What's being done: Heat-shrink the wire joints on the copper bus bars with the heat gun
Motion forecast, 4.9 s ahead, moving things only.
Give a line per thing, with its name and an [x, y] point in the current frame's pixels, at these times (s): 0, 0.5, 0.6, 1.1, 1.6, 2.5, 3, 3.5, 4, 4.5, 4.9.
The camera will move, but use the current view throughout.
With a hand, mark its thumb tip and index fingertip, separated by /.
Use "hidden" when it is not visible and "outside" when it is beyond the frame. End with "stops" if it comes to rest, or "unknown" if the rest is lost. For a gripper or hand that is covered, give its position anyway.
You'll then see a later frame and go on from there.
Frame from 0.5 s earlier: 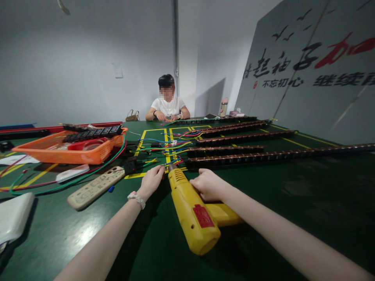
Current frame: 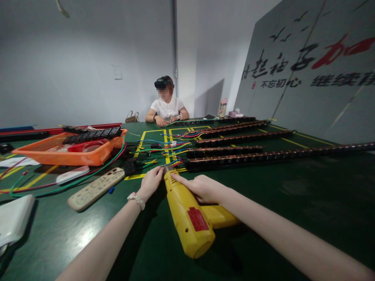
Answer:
yellow heat gun: [190, 215] [206, 205] [206, 204] [206, 205] [189, 217] [206, 204] [206, 203] [192, 215] [199, 208] [209, 204] [194, 213]
right hand: [193, 195]/[173, 174] [209, 187]/[190, 168] [209, 186]/[191, 167] [209, 186]/[190, 167] [191, 197]/[172, 178] [209, 186]/[190, 167] [210, 186]/[191, 167] [194, 196]/[173, 175] [201, 191]/[182, 171] [210, 186]/[190, 167] [195, 195]/[175, 173]

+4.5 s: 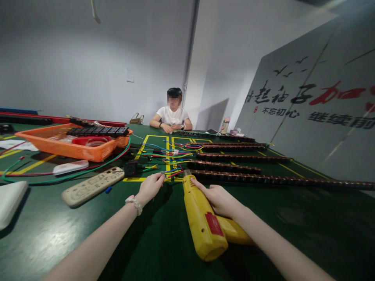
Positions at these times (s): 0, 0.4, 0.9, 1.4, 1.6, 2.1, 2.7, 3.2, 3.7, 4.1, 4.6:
yellow heat gun: [206, 220] [190, 227] [188, 229] [205, 218] [206, 219] [192, 227] [194, 224] [205, 219] [191, 227] [187, 227] [204, 218]
right hand: [208, 201]/[192, 178] [193, 208]/[176, 182] [190, 209]/[175, 185] [209, 201]/[192, 178] [208, 201]/[193, 177] [195, 209]/[177, 183] [197, 205]/[182, 181] [207, 201]/[193, 177] [194, 207]/[178, 182] [191, 207]/[176, 182] [208, 200]/[192, 178]

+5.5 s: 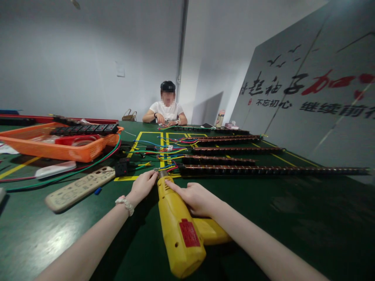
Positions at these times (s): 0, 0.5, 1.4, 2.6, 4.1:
yellow heat gun: [182, 226] [186, 221] [186, 224] [185, 219] [182, 223]
right hand: [185, 207]/[167, 181] [192, 202]/[173, 179] [190, 205]/[171, 179] [191, 200]/[174, 176] [186, 203]/[169, 180]

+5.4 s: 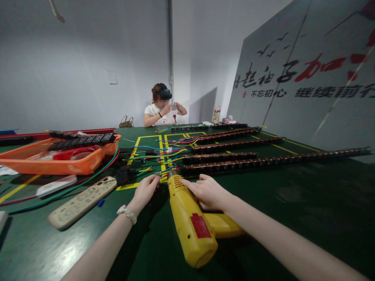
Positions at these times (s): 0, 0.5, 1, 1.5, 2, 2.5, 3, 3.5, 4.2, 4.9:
yellow heat gun: [193, 221] [201, 215] [201, 214] [188, 227] [189, 226] [200, 214] [197, 217] [185, 224] [191, 220] [192, 221]
right hand: [197, 200]/[180, 179] [204, 196]/[187, 176] [203, 195]/[186, 176] [191, 204]/[171, 182] [193, 204]/[172, 182] [202, 195]/[189, 170] [199, 199]/[183, 173] [188, 204]/[172, 177] [197, 200]/[179, 175] [197, 201]/[196, 201]

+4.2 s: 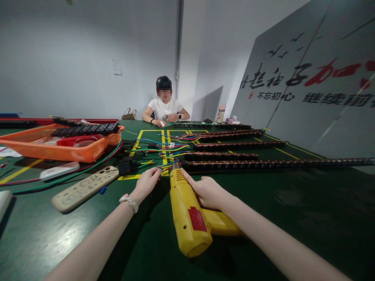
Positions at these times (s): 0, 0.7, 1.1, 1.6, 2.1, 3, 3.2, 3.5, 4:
yellow heat gun: [190, 214] [192, 215] [181, 224] [191, 215] [202, 210] [182, 220] [190, 209] [196, 207] [195, 207]
left hand: [161, 170]/[160, 179] [160, 170]/[160, 178] [160, 169]/[162, 174] [161, 170]/[159, 179] [161, 171]/[160, 179] [160, 171]/[158, 178] [160, 171]/[159, 178] [160, 171]/[159, 178] [159, 171]/[154, 170]
right hand: [197, 195]/[182, 170] [197, 196]/[196, 196] [188, 203]/[187, 200] [197, 198]/[195, 196] [206, 194]/[204, 193] [190, 201]/[189, 197] [198, 194]/[197, 192] [203, 193]/[202, 190] [204, 192]/[202, 189]

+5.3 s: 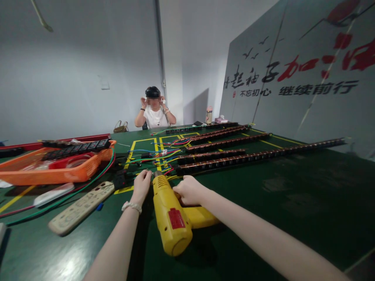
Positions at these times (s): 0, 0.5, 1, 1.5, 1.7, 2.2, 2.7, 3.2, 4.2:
yellow heat gun: [172, 215] [189, 208] [188, 209] [169, 218] [168, 218] [187, 210] [180, 216] [168, 219] [185, 211]
right hand: [180, 199]/[179, 196] [194, 191]/[192, 191] [191, 194]/[191, 192] [176, 202]/[177, 198] [176, 203]/[177, 197] [194, 200]/[197, 196] [186, 202]/[187, 197] [176, 204]/[177, 198] [191, 197]/[191, 194]

